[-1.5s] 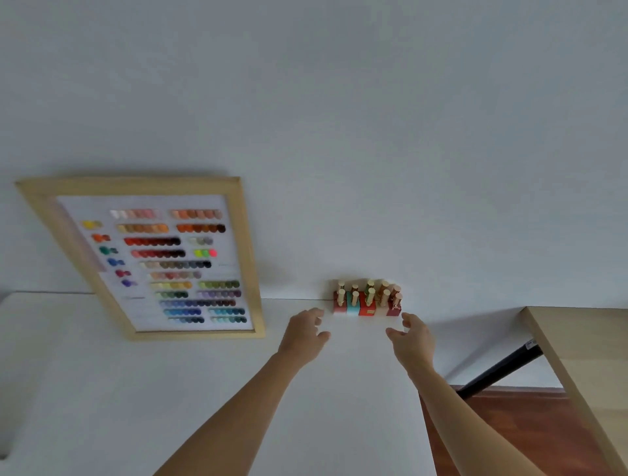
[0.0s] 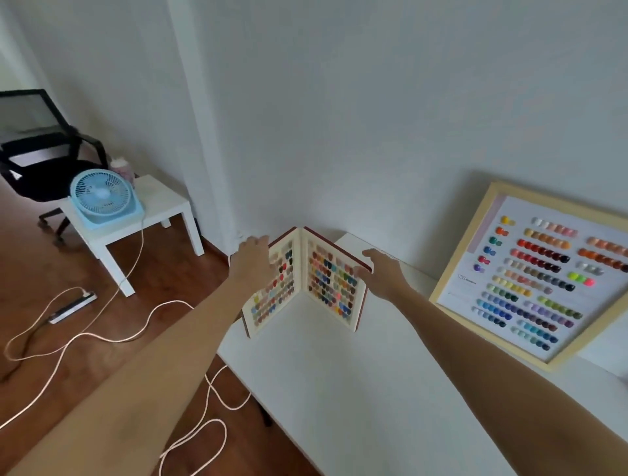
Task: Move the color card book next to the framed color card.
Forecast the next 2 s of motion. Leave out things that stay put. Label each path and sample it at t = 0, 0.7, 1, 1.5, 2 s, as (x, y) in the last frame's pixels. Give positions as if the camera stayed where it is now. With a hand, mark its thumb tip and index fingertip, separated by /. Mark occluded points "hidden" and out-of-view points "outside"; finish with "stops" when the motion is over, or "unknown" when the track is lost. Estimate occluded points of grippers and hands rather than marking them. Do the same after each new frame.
open color card book with red cover: (301, 278) (334, 244) (357, 224) (372, 219) (370, 220)
left hand: (275, 264)/(266, 241) (293, 228)/(289, 229) (324, 204)/(324, 206) (345, 201)/(343, 203) (347, 204)/(344, 204)
right hand: (355, 266)/(364, 253) (377, 239)/(377, 239) (405, 221)/(404, 223) (425, 221)/(422, 219) (423, 222)/(425, 212)

